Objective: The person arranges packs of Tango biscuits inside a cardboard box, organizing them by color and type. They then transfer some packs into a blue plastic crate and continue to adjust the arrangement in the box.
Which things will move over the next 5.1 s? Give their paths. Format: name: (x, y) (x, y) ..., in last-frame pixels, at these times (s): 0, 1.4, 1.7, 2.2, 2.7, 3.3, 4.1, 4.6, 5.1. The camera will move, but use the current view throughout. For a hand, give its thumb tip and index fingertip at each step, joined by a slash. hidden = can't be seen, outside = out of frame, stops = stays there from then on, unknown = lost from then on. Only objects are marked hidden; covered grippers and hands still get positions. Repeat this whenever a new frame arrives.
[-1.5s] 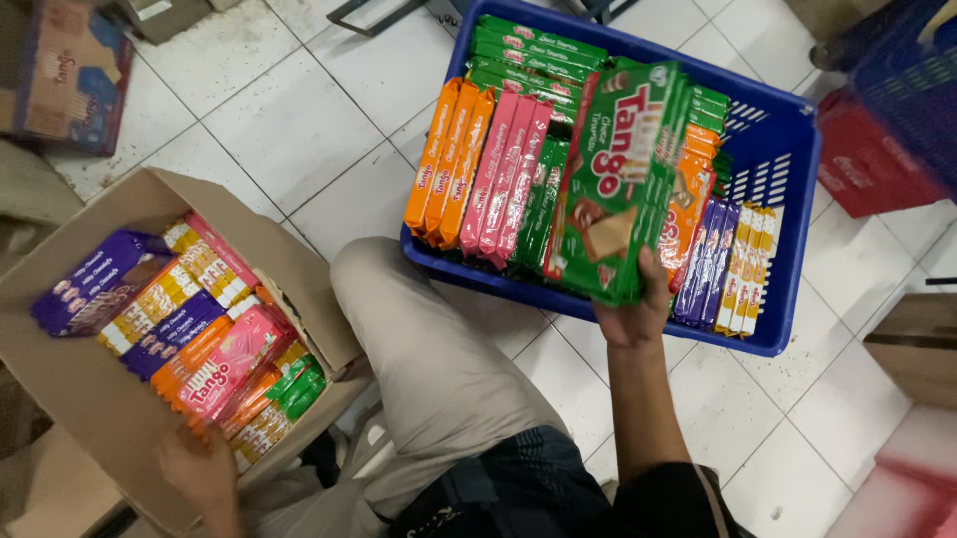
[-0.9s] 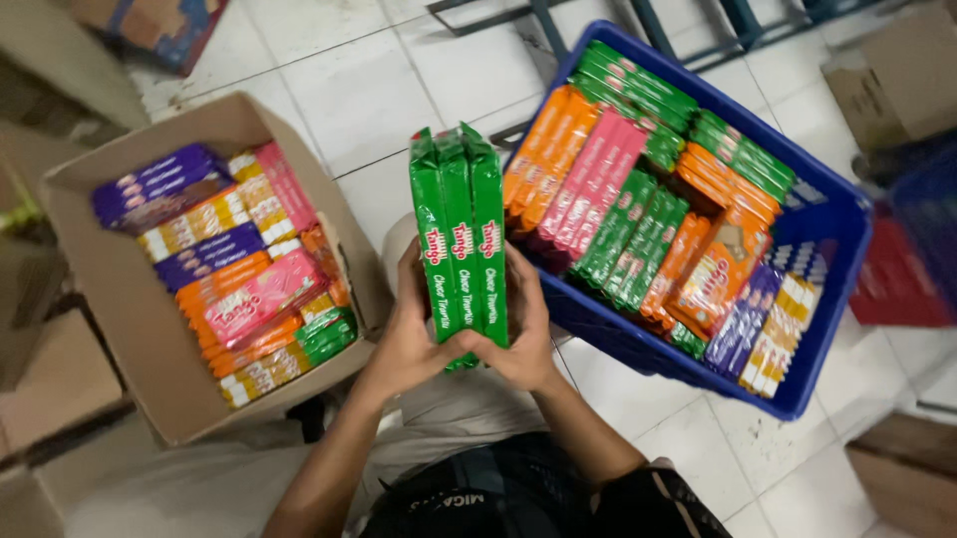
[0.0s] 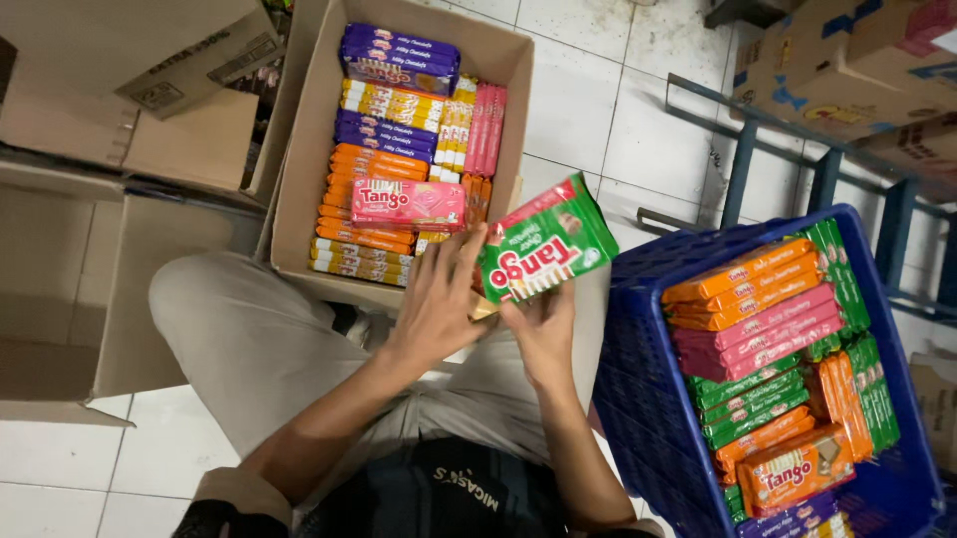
stack of green Tango packs: (546, 242) (388, 145) (397, 161) (393, 151) stops
stack of pink Tango packs: (758, 332) (758, 332) (758, 332) (758, 332) (779, 334) (811, 366) (446, 248) (437, 239) (419, 165)
left hand: (500, 319)/(487, 233) (421, 243)/(395, 210) (418, 265)/(396, 229) (416, 252)/(397, 215) (406, 249)/(402, 219) (441, 228)/(433, 204) (419, 275)/(442, 277) (408, 249)/(417, 224) (399, 221)/(387, 195)
right hand: (498, 309)/(548, 260) (413, 186)/(395, 120) (420, 194)/(394, 132) (464, 177)/(477, 113) (699, 350)/(821, 352) (803, 447)/(860, 421) (489, 341)/(534, 260) (443, 245)/(446, 228) (398, 166)/(425, 152)

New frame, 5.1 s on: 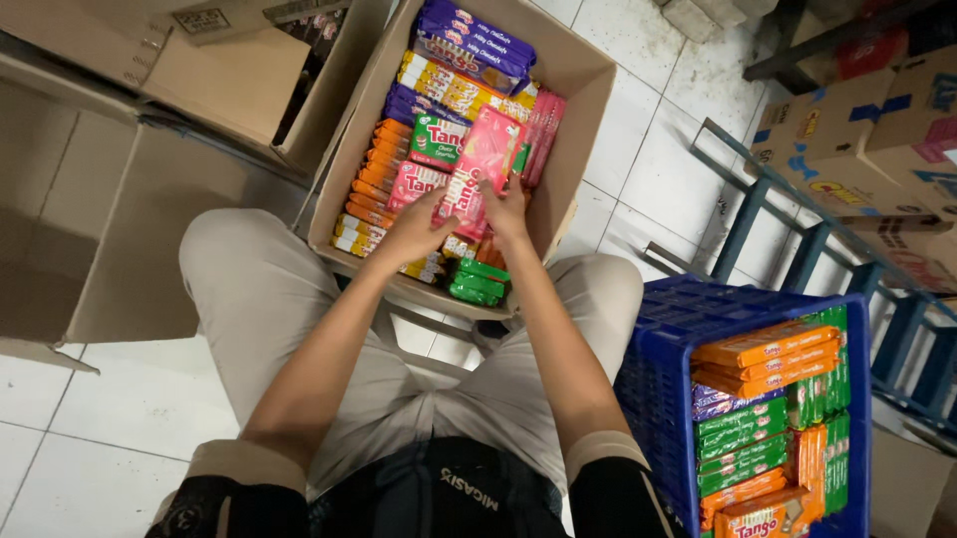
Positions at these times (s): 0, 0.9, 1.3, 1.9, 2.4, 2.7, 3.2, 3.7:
stack of orange Tango packs: (767, 356) (782, 360) (782, 360) (691, 276) (518, 175) (504, 163) (489, 166) (482, 170)
left hand: (464, 230)/(452, 198) (446, 227)/(441, 196) (435, 221)/(425, 206) (437, 232)/(435, 210) (448, 233)/(443, 216) (450, 231)/(446, 214) (452, 218)/(457, 207) (457, 212)/(454, 197)
right hand: (471, 171)/(497, 160) (753, 380)/(834, 414) (738, 366)/(812, 404) (727, 376)/(746, 328) (565, 212)/(534, 200) (538, 207)/(529, 203) (500, 229)/(507, 229) (566, 316)/(567, 293)

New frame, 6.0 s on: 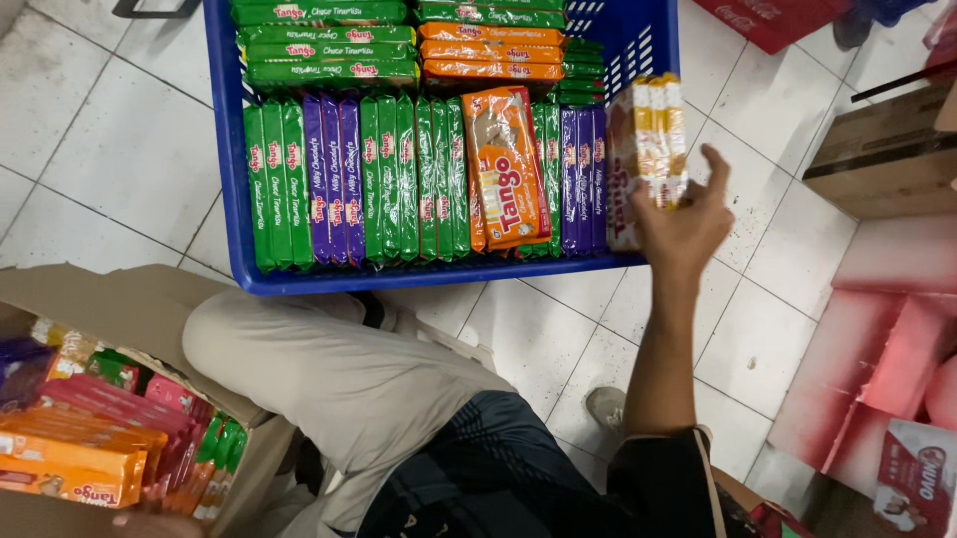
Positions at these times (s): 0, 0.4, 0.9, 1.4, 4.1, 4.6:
stack of orange Tango packs: (78, 456) (78, 456) (78, 456) (78, 456) (62, 516) (64, 519)
stack of yellow-white Tango packs: (650, 154) (487, 206) outside outside hidden hidden
stack of purple Tango packs: (583, 179) (583, 179) (583, 179) hidden (617, 171) (128, 394)
left hand: (588, 132)/(562, 97) (432, 385)/(406, 299) outside/(219, 533) outside outside outside
right hand: (631, 194)/(698, 154) (542, 258)/(547, 193) (261, 518)/(233, 491) (221, 525)/(214, 501) (564, 128)/(614, 129) (104, 425)/(126, 371)

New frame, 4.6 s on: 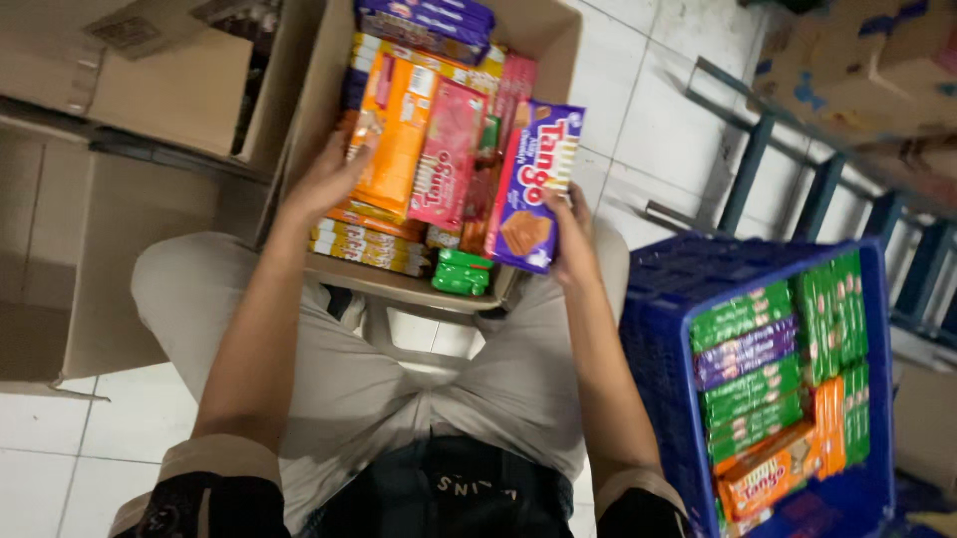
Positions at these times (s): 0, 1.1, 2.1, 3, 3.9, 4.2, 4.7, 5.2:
stack of orange Tango packs: (392, 134) (390, 134) (418, 135) (443, 171) (400, 142) (398, 135) (400, 147) (397, 139)
stack of purple Tango packs: (535, 185) (505, 166) (515, 171) stops
stack of green Tango packs: hidden hidden (908, 535) (801, 511) (816, 408) (610, 155) (434, 16) outside
single orange Tango pack: (767, 474) (767, 474) (840, 492) (790, 454) (790, 454) (790, 454) hidden hidden
left hand: (382, 149)/(362, 136) (401, 154)/(378, 142) (386, 167)/(368, 151) (400, 175)/(402, 162) (393, 172)/(373, 149) (396, 155)/(380, 158) (401, 162)/(378, 176) (393, 151)/(378, 150)
right hand: (547, 198)/(563, 187) (501, 174)/(531, 158) (840, 512)/(837, 507) (776, 497)/(779, 513) (877, 502)/(950, 519) (601, 194)/(645, 150) (465, 62)/outside (459, 30)/outside

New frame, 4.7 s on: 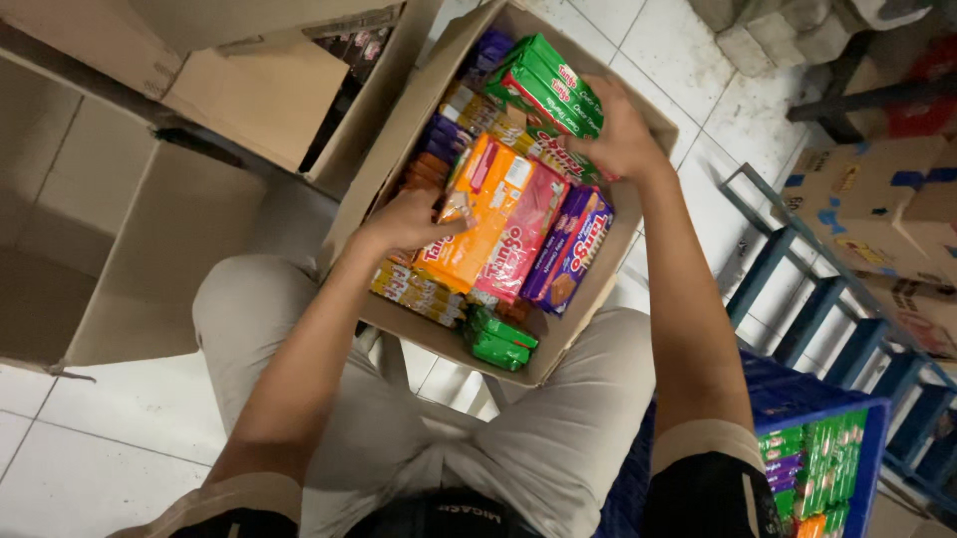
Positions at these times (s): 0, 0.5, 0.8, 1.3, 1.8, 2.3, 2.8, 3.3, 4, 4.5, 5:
stack of orange Tango packs: (474, 212) (476, 208) (484, 210) (456, 265) (456, 265) (473, 212) (472, 210) (472, 211) (469, 221) stops
stack of green Tango packs: (547, 105) (562, 75) (679, 166) (524, 215) (525, 252) (542, 100) (491, 105) (500, 113) (493, 115) (482, 107) (497, 117)
left hand: (475, 233)/(442, 233) (476, 227)/(452, 211) (508, 234)/(478, 143) (476, 223)/(458, 140) (493, 249)/(487, 166) (486, 220)/(455, 183) (487, 224)/(460, 190) (484, 233)/(452, 211) (485, 240)/(441, 219) (485, 235)/(444, 213) (486, 234)/(462, 223)
right hand: (562, 151)/(578, 86) (568, 124)/(604, 73) (644, 190)/(677, 177) (728, 290)/(699, 211) (534, 280)/(530, 202) (547, 147)/(563, 81) (496, 145)/(505, 86) (528, 154)/(545, 145) (515, 145)/(523, 107) (484, 150)/(499, 62) (518, 153)/(529, 117)

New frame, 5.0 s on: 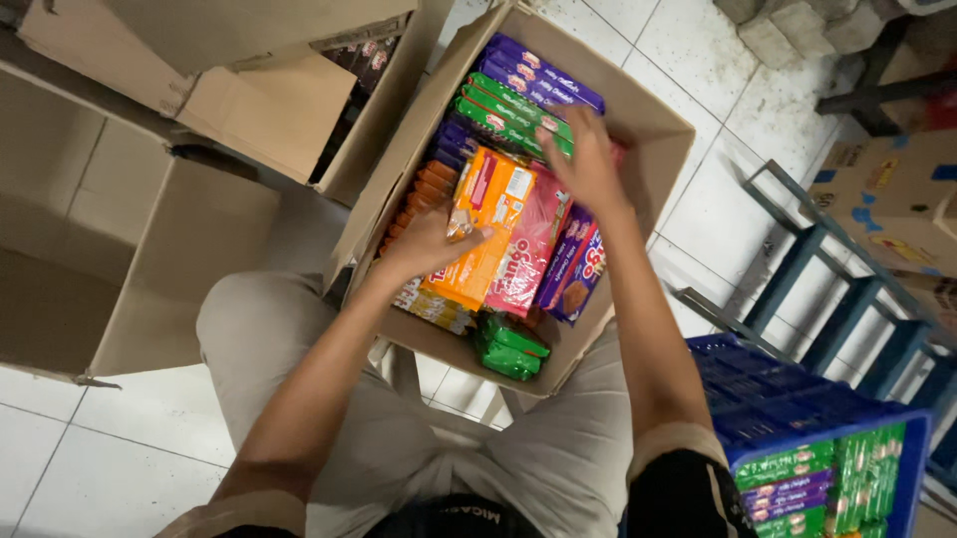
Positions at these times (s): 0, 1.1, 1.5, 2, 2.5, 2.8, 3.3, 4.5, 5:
stack of orange Tango packs: (478, 227) (634, 178) (616, 199) (622, 209) (618, 223) stops
stack of yellow-white Tango packs: hidden (475, 231) (475, 231) (475, 236) (456, 224) (454, 291) (437, 314) (438, 319) (430, 313)
left hand: (501, 239)/(477, 227) (476, 250)/(446, 220) (476, 263)/(446, 232) (485, 264)/(452, 238) (460, 269)/(438, 210) (436, 322)/(464, 268) (422, 340)/(452, 284) (439, 319)/(429, 293) (482, 320)/(464, 294)
right hand: (533, 154)/(543, 117) (625, 193)/(685, 182) (596, 228)/(654, 201) (590, 253)/(653, 221) (552, 277)/(594, 242) (470, 336)/(488, 259) (444, 356)/(453, 292) (463, 336)/(468, 305) (504, 295)/(504, 252)

